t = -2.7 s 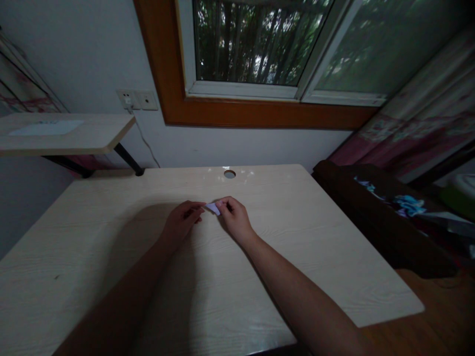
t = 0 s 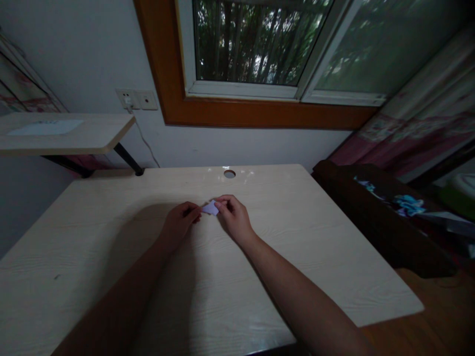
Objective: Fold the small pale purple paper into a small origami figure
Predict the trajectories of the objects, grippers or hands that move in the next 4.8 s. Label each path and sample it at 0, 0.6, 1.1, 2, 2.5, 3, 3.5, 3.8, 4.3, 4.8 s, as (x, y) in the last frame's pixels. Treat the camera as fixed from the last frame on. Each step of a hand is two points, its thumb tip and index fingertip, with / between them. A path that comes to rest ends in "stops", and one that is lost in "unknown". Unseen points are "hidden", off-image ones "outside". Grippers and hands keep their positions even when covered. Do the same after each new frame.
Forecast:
right hand: (219, 204)/(217, 201) (218, 204)/(217, 202) (218, 204)/(217, 202) (218, 204)/(217, 202) (218, 204)/(218, 201) (215, 207)/(214, 204) (216, 206)/(215, 203) (213, 210)/(211, 209) stops

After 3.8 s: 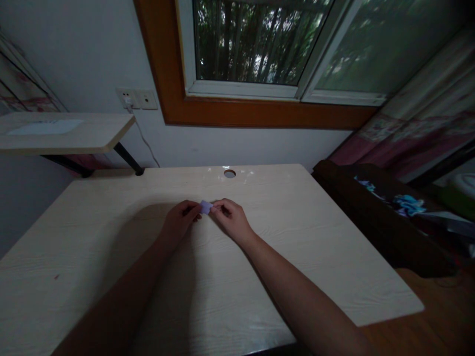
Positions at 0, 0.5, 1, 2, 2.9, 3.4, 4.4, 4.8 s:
small pale purple folded paper: (206, 207) (206, 209) (207, 210) (203, 208) (202, 212) (203, 213) (204, 221) (203, 223)
left hand: (200, 207)/(200, 210) (204, 211)/(202, 213) (205, 213)/(201, 215) (200, 209)/(196, 198) (199, 207)/(196, 199) stops
right hand: (213, 209)/(211, 209) (213, 211)/(211, 211) (214, 211)/(213, 212) (213, 212)/(211, 210) (210, 219)/(206, 217) (215, 214)/(209, 211) (210, 220)/(209, 221) (210, 222)/(209, 223)

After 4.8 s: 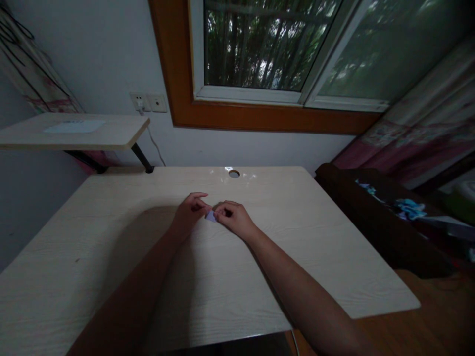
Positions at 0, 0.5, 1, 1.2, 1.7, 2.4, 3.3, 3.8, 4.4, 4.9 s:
small pale purple folded paper: (211, 216) (211, 215) (211, 214) (210, 214) (213, 210) (216, 207) (216, 207) (216, 207) (211, 206) (212, 206)
left hand: (210, 208)/(207, 196) (209, 206)/(205, 195) (204, 203)/(201, 203) (204, 203)/(203, 204) (205, 207)/(200, 208) (208, 208)/(202, 210) (206, 207)/(203, 208) (209, 205)/(205, 206) (208, 206)/(207, 211) (211, 208)/(208, 210)
right hand: (217, 215)/(216, 216) (217, 215)/(215, 216) (217, 214)/(215, 214) (217, 212)/(216, 214) (219, 209)/(218, 210) (220, 206)/(220, 207) (221, 206)/(221, 207) (221, 206)/(220, 207) (220, 207)/(217, 205) (217, 212)/(214, 211)

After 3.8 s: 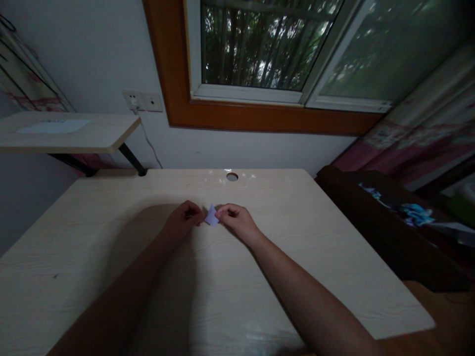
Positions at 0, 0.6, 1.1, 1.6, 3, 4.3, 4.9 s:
right hand: (217, 215)/(217, 215) (215, 217)/(213, 214) (212, 222)/(209, 221) (212, 222)/(208, 220) (214, 216)/(212, 217) stops

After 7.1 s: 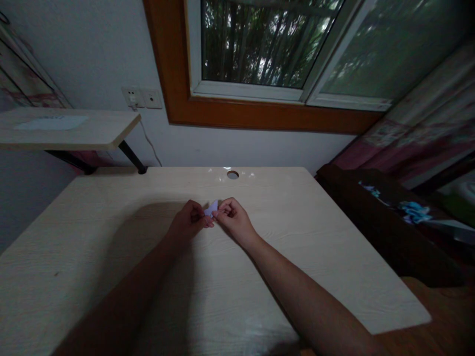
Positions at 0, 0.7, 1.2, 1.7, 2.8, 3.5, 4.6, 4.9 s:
left hand: (210, 218)/(200, 215) (210, 219)/(200, 213) (210, 220)/(200, 214) (210, 218)/(199, 212) (210, 217)/(201, 210) (209, 217)/(200, 210) (209, 216)/(199, 209) (207, 215)/(199, 205)
right hand: (215, 214)/(221, 210) (213, 216)/(218, 208) (213, 215)/(219, 208) (217, 212)/(222, 206) (214, 213)/(220, 205) (214, 215)/(221, 206) (217, 210)/(225, 201) (220, 207)/(229, 200)

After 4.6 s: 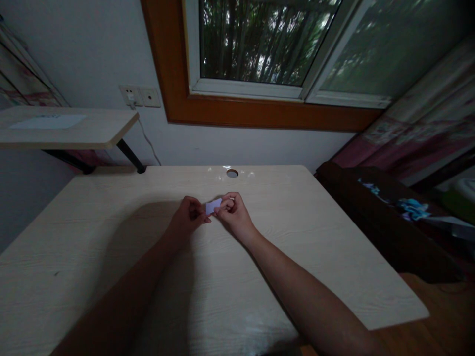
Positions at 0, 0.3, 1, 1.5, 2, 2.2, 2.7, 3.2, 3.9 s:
small pale purple folded paper: (212, 206) (216, 203) (208, 206) (206, 207) (205, 210) (206, 211) (207, 211) (210, 214) (210, 215)
left hand: (208, 215)/(198, 207) (207, 213)/(199, 204) (208, 214)/(201, 202) (207, 214)/(200, 202) (207, 216)/(202, 204) (206, 216)/(202, 203) (204, 210)/(203, 209) (206, 214)/(203, 215) (206, 215)/(203, 221)
right hand: (216, 209)/(225, 199) (219, 206)/(229, 198) (218, 208)/(224, 199) (215, 211)/(212, 205) (211, 215)/(206, 208) (211, 215)/(206, 210) (212, 213)/(209, 213) (214, 211)/(214, 214) (215, 211)/(214, 215)

